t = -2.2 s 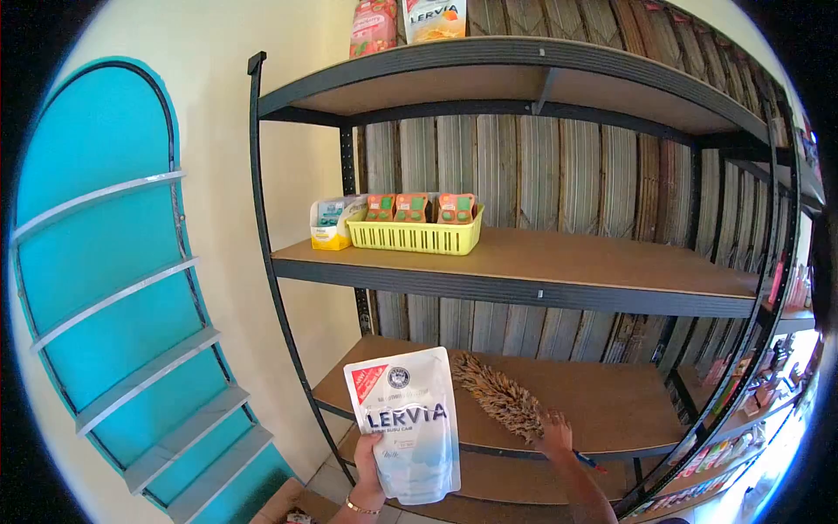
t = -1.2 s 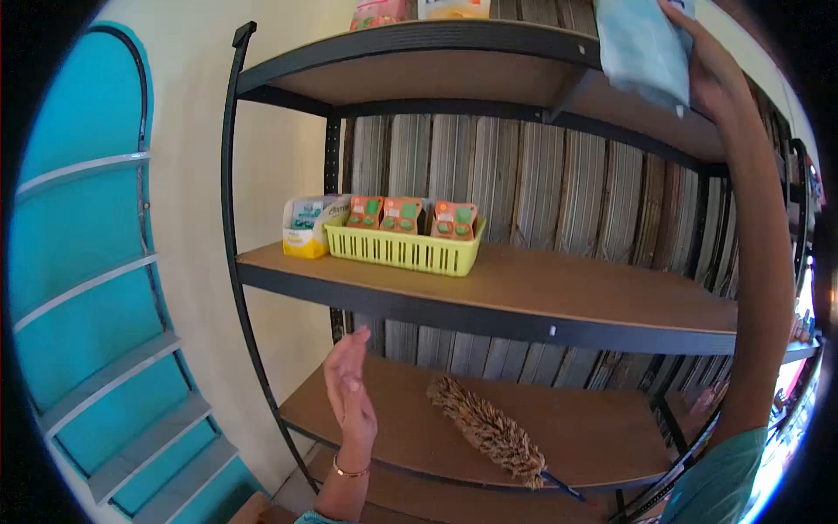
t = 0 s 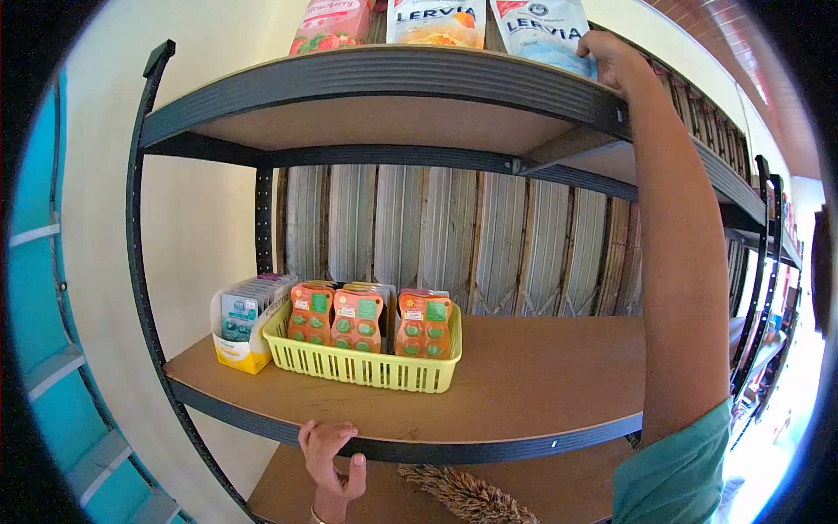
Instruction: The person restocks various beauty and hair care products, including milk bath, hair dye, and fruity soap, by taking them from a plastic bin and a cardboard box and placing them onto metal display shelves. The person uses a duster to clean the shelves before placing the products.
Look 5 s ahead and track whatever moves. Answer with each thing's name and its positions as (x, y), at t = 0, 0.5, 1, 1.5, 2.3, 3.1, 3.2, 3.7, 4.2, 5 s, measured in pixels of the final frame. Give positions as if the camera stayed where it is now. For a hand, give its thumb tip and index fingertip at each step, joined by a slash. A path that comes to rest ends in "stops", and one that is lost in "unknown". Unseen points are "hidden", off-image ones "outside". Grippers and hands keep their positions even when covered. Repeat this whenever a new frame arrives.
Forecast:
left hand: (359, 452)/(350, 434) (355, 451)/(342, 433) (354, 452)/(334, 429) (348, 470)/(334, 450) outside unknown
right hand: (575, 45)/(576, 48) (562, 45)/(577, 46) (558, 69)/(566, 36) (626, 123)/(643, 81) outside unknown

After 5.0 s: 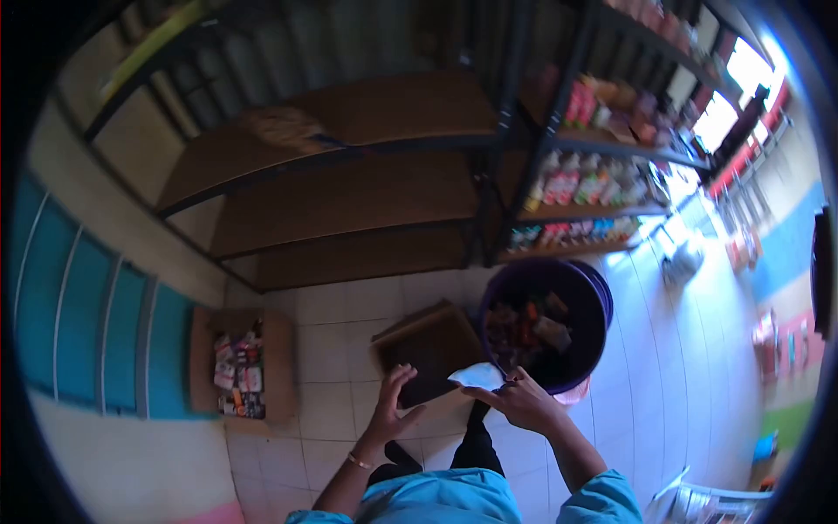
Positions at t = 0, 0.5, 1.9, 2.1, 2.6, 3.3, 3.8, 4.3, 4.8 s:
white and blue Lervia milk bath pouch: (477, 377) (221, 464) (149, 220) (149, 217) (145, 217) (150, 213) (142, 222) (159, 205) (139, 223)
brown feather duster with blue handle: (288, 128) (288, 128) (203, 207) (245, 173) (230, 181) (224, 188) (204, 194) (197, 229) (198, 231)
left hand: (424, 407)/(410, 372) (195, 475)/(245, 431) (141, 225)/(160, 201) (138, 231)/(156, 207) (131, 237)/(146, 209) (137, 230)/(148, 213) (131, 238)/(144, 210) (142, 229)/(153, 215) (128, 220)/(140, 198)
right hand: (504, 392)/(468, 386) (198, 406)/(175, 384) (258, 230)/(252, 217) (266, 226)/(266, 215) (251, 243)/(253, 235) (259, 237)/(259, 224) (231, 249)/(235, 241) (253, 254)/(254, 241) (234, 264)/(235, 255)

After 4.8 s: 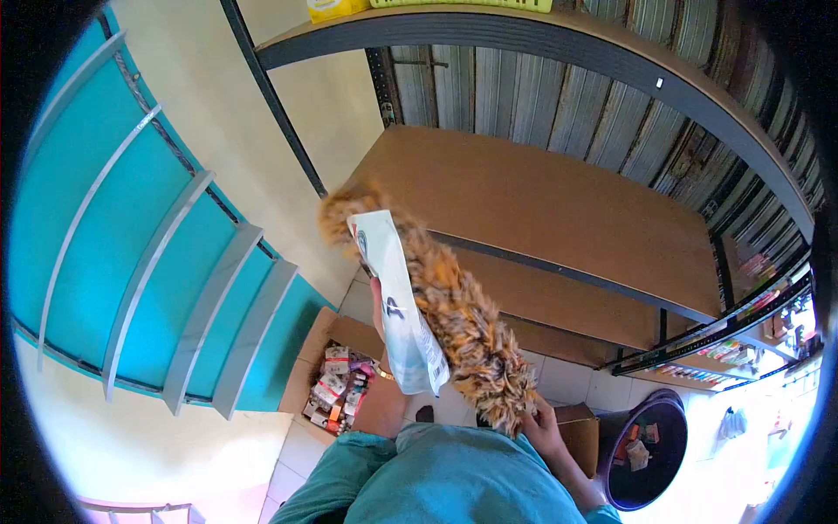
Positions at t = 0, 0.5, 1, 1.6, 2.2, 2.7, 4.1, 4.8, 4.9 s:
white and blue Lervia milk bath pouch: (399, 305) (438, 286) (444, 282) (441, 293) (498, 302) (513, 295) hidden hidden hidden
brown feather duster with blue handle: (445, 308) (517, 274) (534, 259) (517, 241) (525, 313) (596, 197) (581, 213) stops
left hand: (370, 285)/(405, 258) (403, 272)/(438, 257) (393, 277)/(427, 261) (389, 286)/(427, 263) (443, 284)/(481, 259) (445, 296)/(478, 267) (545, 102)/(514, 45) (623, 55)/(610, 11) (622, 54)/(607, 10)
right hand: (527, 407)/(527, 392) (560, 386)/(561, 377) (591, 381)/(589, 374) (567, 370)/(569, 362) (585, 381)/(581, 368) (639, 262)/(640, 240) unknown

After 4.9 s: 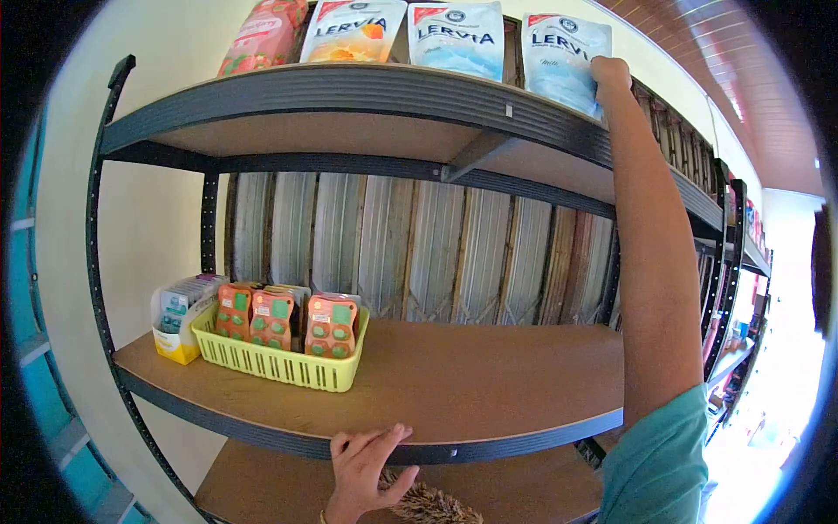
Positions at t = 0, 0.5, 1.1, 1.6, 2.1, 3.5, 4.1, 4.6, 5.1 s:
white and blue Lervia milk bath pouch: (564, 60) (550, 63) (548, 62) (547, 60) (549, 67) hidden hidden hidden hidden
right hand: (593, 58)/(598, 64) (570, 57)/(577, 63) (555, 100)/(562, 78) (559, 95)/(560, 95) (655, 86)/(695, 86) unknown

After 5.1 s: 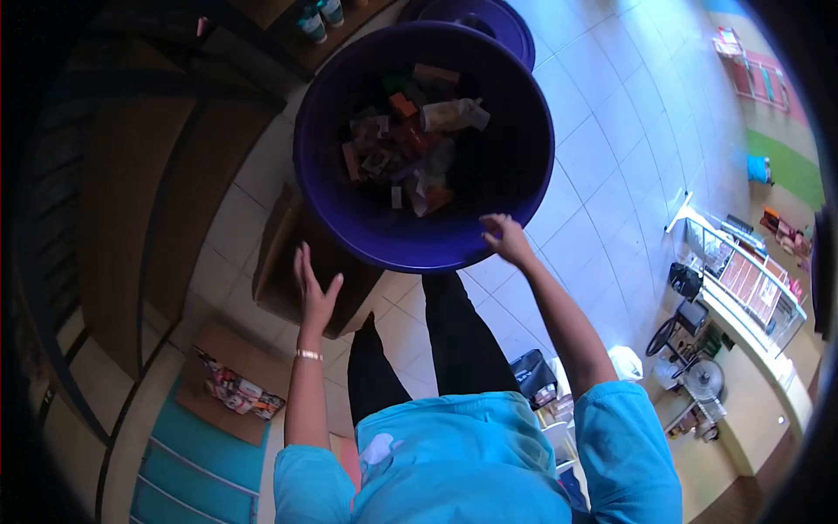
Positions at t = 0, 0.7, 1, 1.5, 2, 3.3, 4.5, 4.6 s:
white and yellow spouted pouch: (454, 115) (455, 119) (449, 125) (473, 169) (448, 173) (393, 379) outside outside
left hand: (337, 276)/(307, 245) (332, 206)/(306, 211) (332, 206)/(306, 208) (331, 208)/(306, 209) (331, 207)/(308, 207) (361, 388)/(374, 334) outside outside
right hand: (486, 234)/(485, 220) (475, 125)/(480, 108) (474, 129)/(480, 129) (486, 164)/(487, 163) (453, 180)/(459, 180) (436, 431)/(428, 427) outside outside

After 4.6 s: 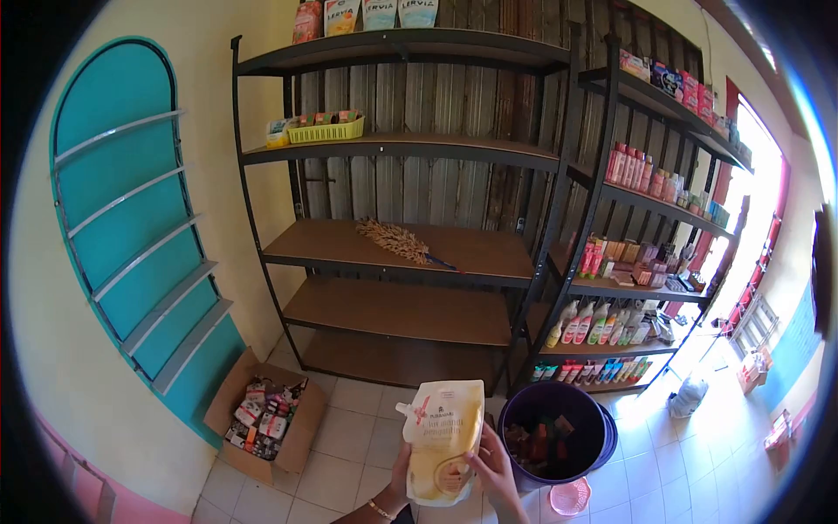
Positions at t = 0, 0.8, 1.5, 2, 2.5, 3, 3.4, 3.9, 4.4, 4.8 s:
brown feather duster with blue handle: (395, 241) (395, 241) (395, 241) (395, 241) (393, 240) (372, 243) (409, 242) (434, 240) (410, 245) (429, 237)
white and yellow spouted pouch: (444, 443) (348, 377) (288, 333) (303, 298) (331, 247) (347, 246) (361, 227) (381, 235) (375, 227) (373, 223)
left hand: (408, 441)/(438, 432) (325, 406)/(349, 401) (279, 354)/(287, 340) (295, 314)/(302, 304) (312, 248)/(326, 245) (339, 250)/(347, 249) (348, 233)/(367, 228) (363, 238)/(381, 238) (363, 221)/(378, 222) (373, 230)/(377, 226)
right hand: (468, 454)/(477, 427) (359, 389)/(364, 375) (354, 305)/(362, 296) (382, 275)/(384, 271) (416, 260)/(423, 246) (412, 273)/(413, 267) (427, 280)/(429, 279) (445, 283)/(445, 285) (452, 283)/(453, 281) (449, 283)/(455, 276)

